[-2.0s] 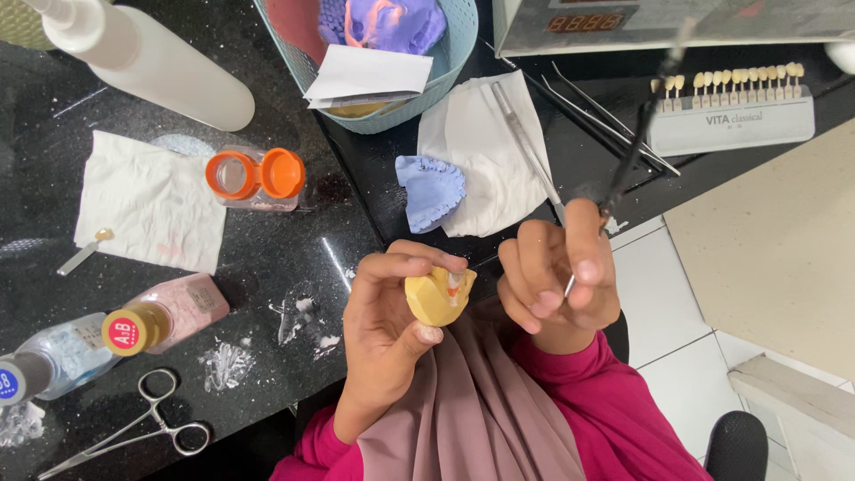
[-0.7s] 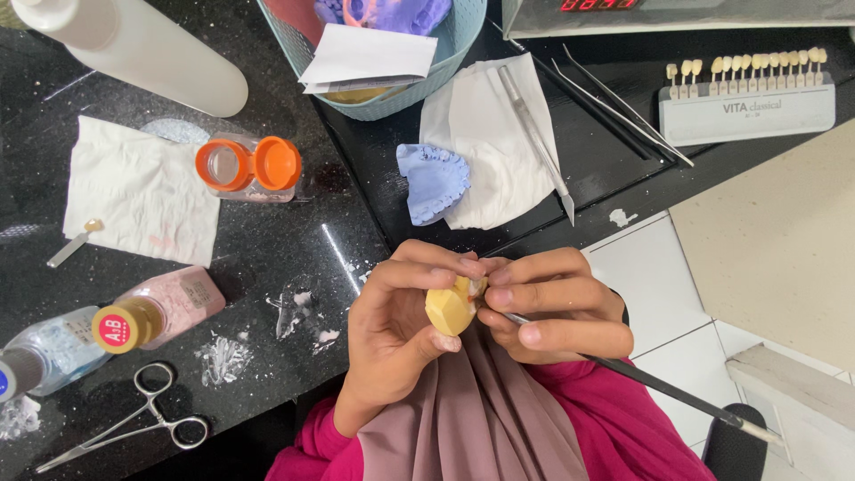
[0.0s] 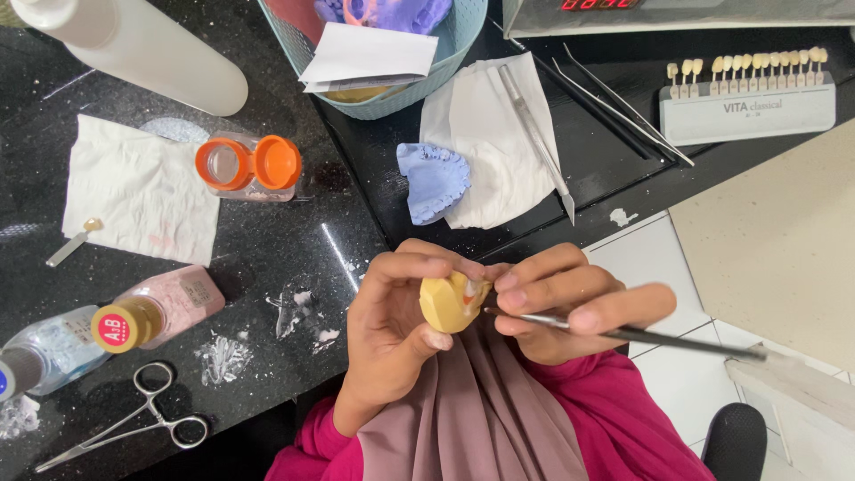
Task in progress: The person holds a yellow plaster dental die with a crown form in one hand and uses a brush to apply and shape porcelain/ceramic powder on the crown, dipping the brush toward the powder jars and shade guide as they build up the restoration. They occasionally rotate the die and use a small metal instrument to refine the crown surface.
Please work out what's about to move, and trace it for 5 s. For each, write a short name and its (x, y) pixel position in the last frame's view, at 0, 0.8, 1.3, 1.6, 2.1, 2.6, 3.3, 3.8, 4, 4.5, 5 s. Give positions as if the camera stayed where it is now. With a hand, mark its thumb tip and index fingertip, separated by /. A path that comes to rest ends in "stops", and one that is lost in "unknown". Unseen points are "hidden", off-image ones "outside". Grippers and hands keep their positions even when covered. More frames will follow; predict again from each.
yellow plaster dental model with crown: (452, 301) (442, 299) (447, 300) (446, 301) (445, 300) (446, 304) (450, 308) (452, 312) (454, 312) (457, 316) (457, 318)
black-handled brush: (648, 337) (650, 364) (638, 371) (638, 360) (638, 368) (637, 371) (631, 375) (628, 386) stops
left hand: (449, 331)/(443, 265) (427, 327)/(437, 250) (432, 329)/(444, 255) (429, 331)/(443, 256) (427, 331)/(442, 254) (432, 337)/(446, 258) (447, 350)/(452, 267) (454, 355)/(454, 273) (457, 353)/(455, 278) (458, 351)/(456, 287) (463, 351)/(457, 287)
right hand: (496, 309)/(574, 298) (518, 327)/(575, 310) (499, 319)/(555, 310) (508, 324)/(561, 309) (499, 325)/(553, 318) (499, 320)/(557, 315) (508, 329)/(565, 320) (493, 323)/(553, 321) (504, 327)/(560, 323) (498, 321)/(561, 323) (494, 324)/(554, 326)

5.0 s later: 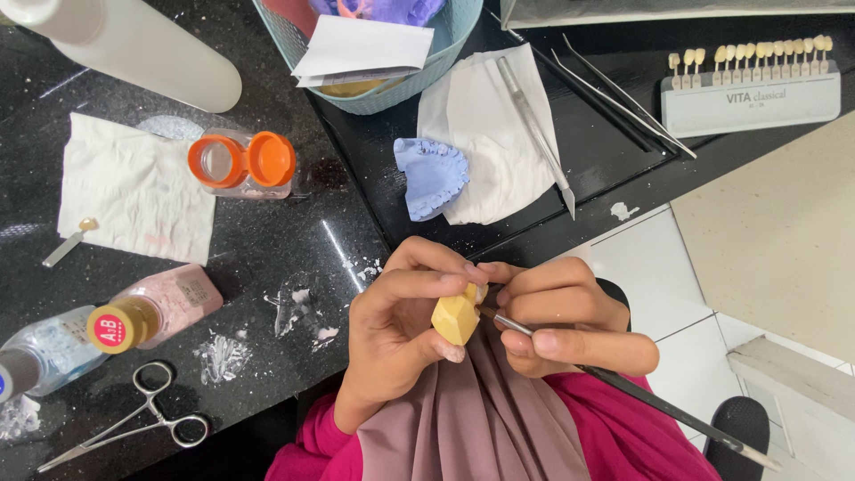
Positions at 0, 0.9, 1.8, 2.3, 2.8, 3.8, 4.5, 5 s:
black-handled brush: (629, 389) (636, 384) (652, 370) (657, 363) (628, 389) (623, 392) (625, 393) (640, 372)
left hand: (463, 348)/(457, 284) (464, 349)/(466, 292) (467, 346)/(477, 294) (455, 339)/(468, 275) (460, 345)/(455, 281) (469, 350)/(450, 298) (463, 343)/(449, 288) (435, 324)/(446, 256)
right hand: (494, 321)/(554, 322) (509, 322)/(565, 321) (534, 317)/(584, 306) (542, 312)/(598, 305) (504, 322)/(562, 322) (503, 317)/(557, 326) (509, 322)/(559, 326) (516, 325)/(578, 314)

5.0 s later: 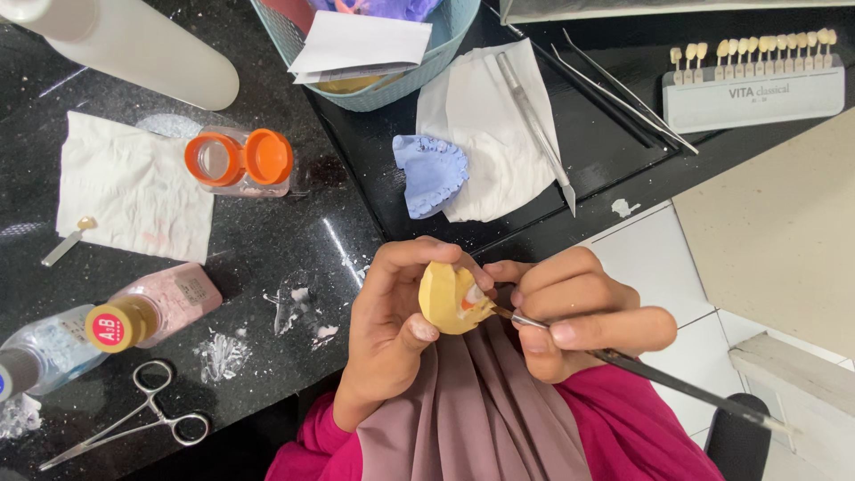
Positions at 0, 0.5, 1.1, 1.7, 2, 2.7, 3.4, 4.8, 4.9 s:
yellow plaster dental model with crown: (452, 298) (450, 303) (445, 300) (445, 299) (444, 297) (447, 300) (446, 301) (451, 301) (458, 314)
black-handled brush: (641, 369) (624, 387) (622, 380) (617, 382) (619, 382) (612, 375) (601, 371) (630, 340) (638, 320)
left hand: (434, 320)/(445, 253) (434, 331)/(451, 258) (429, 327)/(454, 254) (426, 327)/(454, 252) (420, 323)/(457, 248) (425, 331)/(456, 252) (418, 330)/(458, 253) (419, 312)/(451, 248) (418, 325)/(459, 255)
right hand: (516, 321)/(578, 310) (501, 326)/(554, 325) (503, 322)/(551, 319) (499, 326)/(548, 324) (502, 323)/(551, 320) (503, 322)/(553, 317) (499, 324)/(550, 318) (559, 279)/(628, 282) (582, 265)/(652, 269)

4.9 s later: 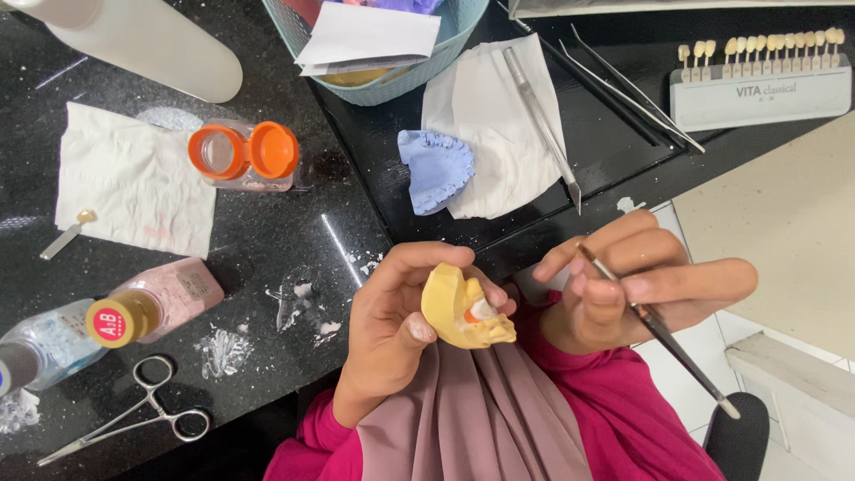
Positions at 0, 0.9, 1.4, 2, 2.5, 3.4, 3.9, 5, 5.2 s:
yellow plaster dental model with crown: (464, 311) (461, 332) (458, 331) (455, 329) (454, 327) (466, 325) (486, 317) (480, 301) (485, 294)
black-handled brush: (648, 318) (651, 349) (660, 352) (663, 361) (657, 367) (531, 141) (491, 135) stops
left hand: (424, 322)/(464, 252) (408, 328)/(483, 272) (405, 325)/(482, 269) (403, 327)/(481, 267) (403, 326)/(478, 268) (421, 335)/(485, 262) (450, 322)/(495, 266) (447, 304)/(476, 264) (460, 317)/(477, 253)
right hand: (589, 263)/(660, 267) (554, 341)/(605, 323) (557, 336)/(608, 324) (552, 339)/(597, 328) (545, 346)/(591, 335) (512, 210)/(545, 132) (562, 249)/(572, 221) (500, 318)/(502, 284) (507, 311)/(508, 282)

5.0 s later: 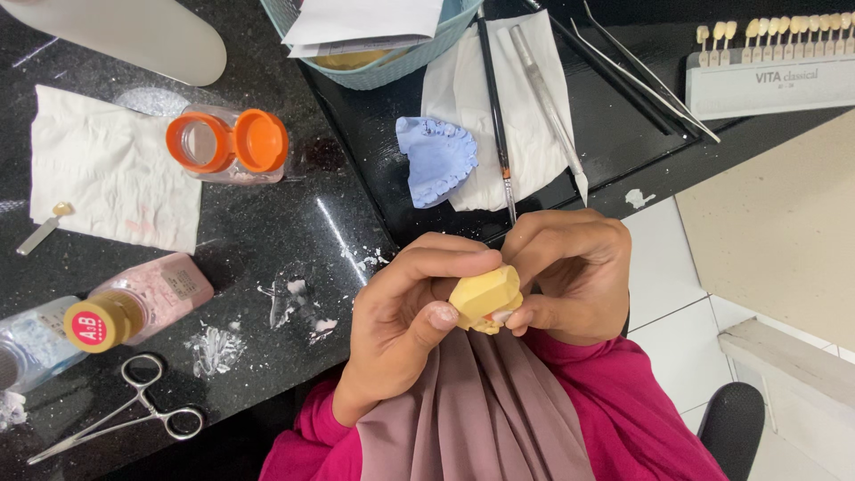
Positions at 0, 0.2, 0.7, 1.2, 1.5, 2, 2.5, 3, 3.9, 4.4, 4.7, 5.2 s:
left hand: (451, 303)/(481, 260) (465, 316)/(482, 248) (467, 320)/(487, 251) (466, 319)/(488, 249) (466, 319)/(488, 252) (466, 320)/(491, 254) (467, 324)/(490, 255) (465, 321)/(491, 253) (467, 319)/(491, 251) (466, 316)/(491, 253) (465, 321)/(493, 253) (478, 331)/(487, 261)
right hand: (507, 318)/(508, 280) (514, 310)/(514, 278) (512, 320)/(519, 281) (515, 320)/(522, 285) (516, 320)/(524, 285) (520, 318)/(526, 285) (518, 319)/(524, 286) (519, 319)/(525, 286) (523, 318)/(524, 283) (523, 317)/(525, 283) (522, 321)/(524, 283) (524, 314)/(538, 280)

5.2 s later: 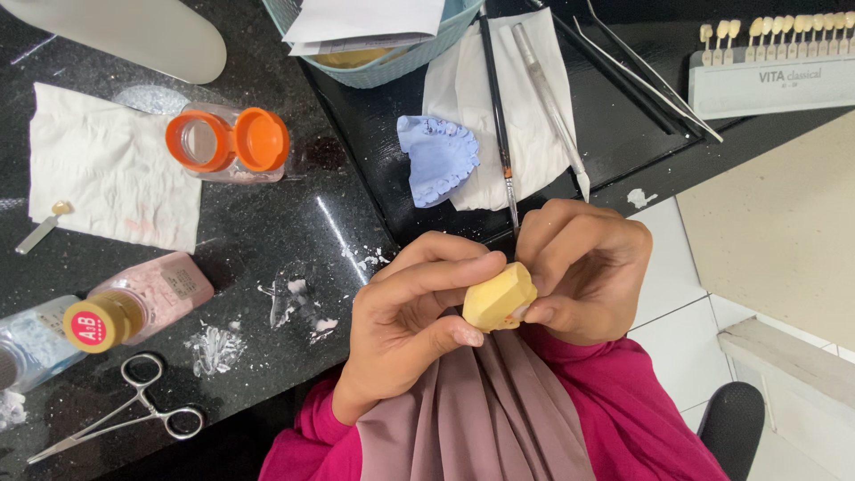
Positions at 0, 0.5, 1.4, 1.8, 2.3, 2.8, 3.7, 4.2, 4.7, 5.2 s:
yellow plaster dental model with crown: (500, 298) (479, 289) (475, 304) (461, 305) (470, 310) stops
silver metal scalpel: (553, 112) (553, 112) (561, 109) (721, 98) (617, 382) (605, 373) (602, 366) (608, 367) stops
left hand: (479, 330)/(488, 260) (479, 324)/(453, 249) (494, 349)/(461, 282) (495, 339)/(419, 298) (499, 342)/(424, 332) (457, 350)/(431, 341) (482, 339)/(425, 335) (475, 343)/(427, 336) (477, 347)/(425, 340) (467, 348)/(429, 339)
right hand: (525, 313)/(539, 280) (560, 336)/(532, 266) (575, 148)/(589, 122) (686, 170)/(707, 100) (590, 397)/(615, 363) (566, 385)/(590, 347) (537, 366)/(580, 340) (548, 366)/(587, 337) (554, 367)/(591, 340) (556, 372)/(584, 336)

